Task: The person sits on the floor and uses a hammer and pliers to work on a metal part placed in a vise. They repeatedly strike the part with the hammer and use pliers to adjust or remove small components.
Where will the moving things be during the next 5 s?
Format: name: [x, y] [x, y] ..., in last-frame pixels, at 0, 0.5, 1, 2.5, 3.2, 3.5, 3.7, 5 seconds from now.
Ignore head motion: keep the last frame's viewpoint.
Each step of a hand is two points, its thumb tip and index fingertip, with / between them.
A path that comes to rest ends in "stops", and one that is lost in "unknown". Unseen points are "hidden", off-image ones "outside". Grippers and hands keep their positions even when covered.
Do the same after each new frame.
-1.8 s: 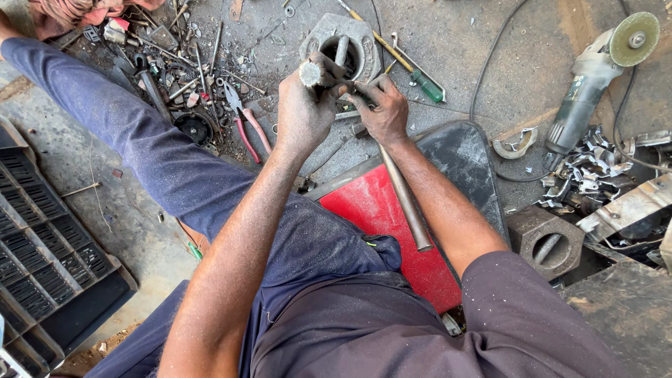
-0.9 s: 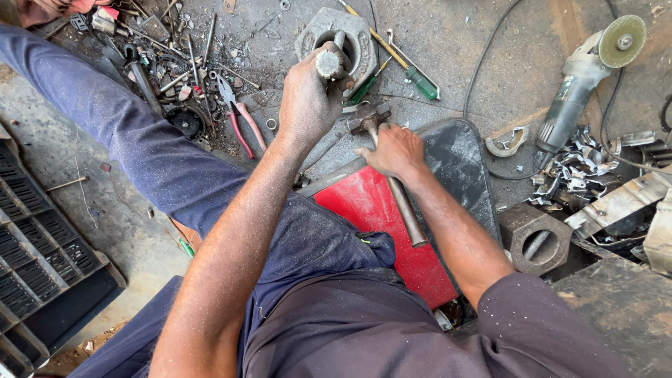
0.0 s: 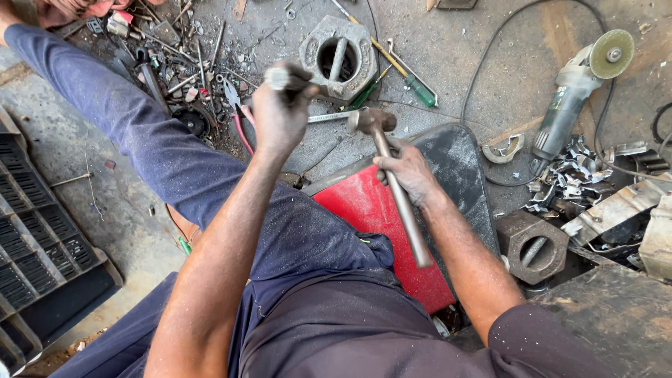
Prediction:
steel-handled hammer: [390, 168] [385, 163] [379, 166] [364, 169] stops
red-handled pliers: [239, 110] [239, 110] [237, 107] [297, 115] [297, 115] [297, 118] [296, 120] [300, 126]
long steel chisel: [286, 84] [267, 126] [304, 155] stops
small shiny metal piece: hidden hidden hidden [321, 79] [328, 78] [328, 81] [327, 84] [331, 88]
left hand: [315, 88]/[306, 81] [276, 122]/[245, 105] [270, 137]/[249, 113] [306, 142]/[309, 132] [305, 142]/[305, 131] [305, 145]/[302, 136] [305, 146]/[302, 138] [306, 153]/[302, 141]
right hand: [377, 163]/[381, 140] [378, 156]/[387, 136] [373, 160]/[383, 140] [324, 90]/[327, 81] [330, 86]/[323, 70] [330, 89]/[325, 73] [329, 92]/[324, 76] [328, 96]/[334, 81]

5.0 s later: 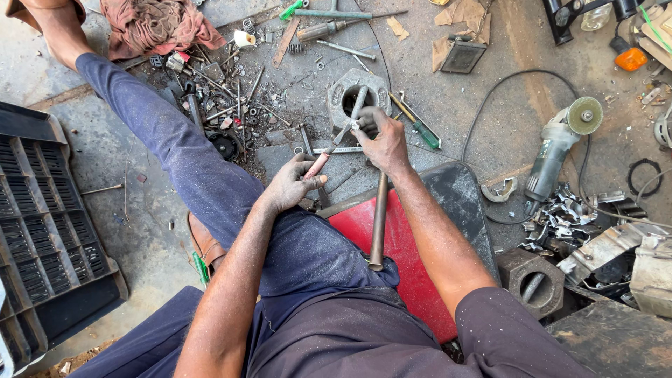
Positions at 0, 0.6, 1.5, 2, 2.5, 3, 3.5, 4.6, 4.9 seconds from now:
left hand: [327, 179]/[322, 170] [327, 180]/[322, 169] [315, 188]/[320, 166] stops
right hand: [352, 131]/[359, 119] [352, 134]/[355, 123] [347, 133]/[349, 123] [345, 129]/[350, 119] [347, 126]/[348, 118] [345, 129]/[348, 120] [347, 129]/[349, 118] [356, 126]/[358, 124] [366, 132]/[370, 126]

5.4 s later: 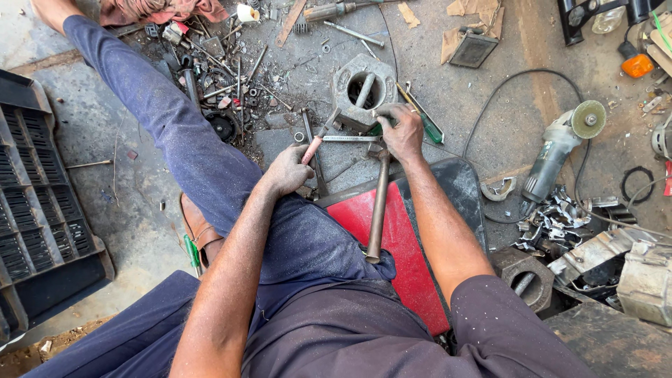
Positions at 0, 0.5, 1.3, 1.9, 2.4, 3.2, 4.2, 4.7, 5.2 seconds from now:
steel-handled hammer: [381, 191] [381, 191] [381, 191] [381, 191] [384, 190] [431, 140] [392, 144] [457, 108] [415, 145]
red-handled pliers: [320, 135] [318, 136] [320, 134] [318, 134] [322, 132] [319, 132] [312, 129] [312, 126] [306, 130]
small shiny metal piece: [376, 116] [340, 90] [380, 109] [381, 111] hidden hidden hidden hidden hidden
left hand: [311, 175]/[311, 162] [311, 175]/[312, 157] [313, 172]/[314, 156] [310, 172]/[311, 157] [313, 170]/[316, 152] [311, 172]/[311, 154] [307, 167]/[307, 147] [307, 166]/[307, 150] [304, 168]/[304, 145]
right hand: [379, 118]/[380, 112] [343, 91]/[342, 89] [384, 112]/[381, 107] [388, 117]/[387, 104] [383, 179]/[377, 187] [416, 175]/[421, 155] [395, 160]/[398, 139] [453, 166]/[467, 130] [418, 168]/[425, 141]

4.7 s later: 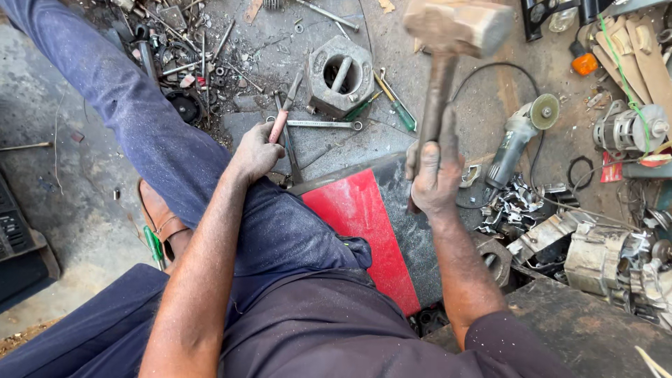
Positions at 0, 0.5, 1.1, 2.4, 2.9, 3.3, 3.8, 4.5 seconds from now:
steel-handled hammer: [437, 94] [391, 132] [370, 148] [357, 147] stops
small shiny metal piece: hidden hidden hidden [359, 110] [360, 126] [359, 124] [356, 127] [355, 122]
left hand: [281, 153]/[280, 137] [278, 156]/[276, 132] [276, 148]/[276, 125] [279, 149]/[276, 130] [278, 154]/[278, 129] [278, 154]/[276, 135] [279, 154]/[276, 123] [279, 155]/[277, 141]
right hand: [430, 151]/[444, 117] [392, 155]/[399, 128] [374, 170]/[374, 155] [369, 117]/[365, 104] [371, 132]/[367, 115] [371, 132]/[367, 117] [364, 138]/[366, 116] [352, 136]/[362, 114]

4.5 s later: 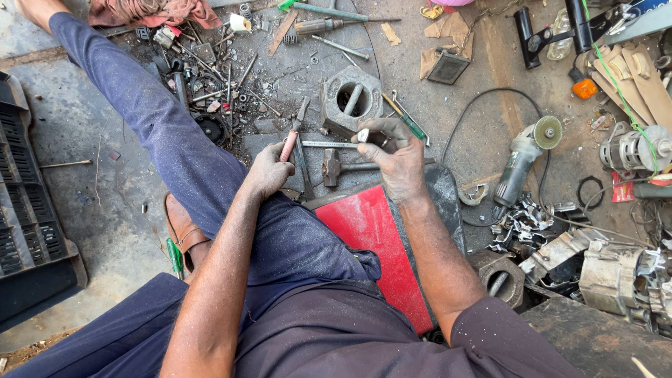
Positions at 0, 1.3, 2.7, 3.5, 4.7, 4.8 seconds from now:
steel-handled hammer: [368, 166] [368, 166] [368, 166] [368, 166] [376, 177] [388, 177]
red-handled pliers: [294, 129] [293, 135] [292, 132] [292, 131] [262, 120] [264, 122]
small shiny metal piece: [362, 135] [352, 121] [354, 120] [352, 119] hidden hidden
left hand: [292, 171]/[291, 159] [286, 172]/[282, 165] [287, 171]/[284, 163] [287, 171]/[284, 162] [274, 154]/[274, 146] [275, 154]/[274, 149]
right hand: [360, 149]/[368, 129] [349, 127]/[356, 125] [355, 126]/[353, 119] [352, 122]/[354, 119] [372, 177]/[377, 184] [383, 169]/[378, 181]

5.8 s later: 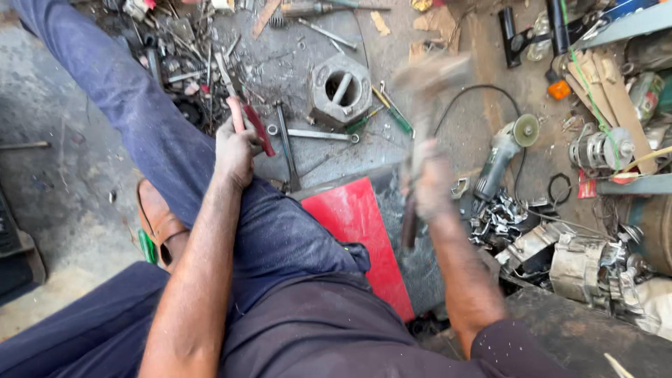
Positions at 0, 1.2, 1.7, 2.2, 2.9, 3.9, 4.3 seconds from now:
steel-handled hammer: [423, 126] [368, 159] [357, 181] [361, 171] stops
red-handled pliers: [238, 103] [230, 113] [230, 108] [233, 101] [255, 105] stops
left hand: [257, 134]/[252, 124] [246, 142]/[248, 123] [249, 142]/[246, 126] [248, 139]/[243, 132] [263, 141]/[258, 136] [270, 141]/[269, 131] [270, 141]/[272, 122]
right hand: [433, 140]/[411, 160] [369, 157]/[375, 170] [364, 194]/[376, 192] [361, 86]/[354, 85] [347, 98]/[335, 87] [337, 121]/[331, 118] [338, 118]/[333, 116]

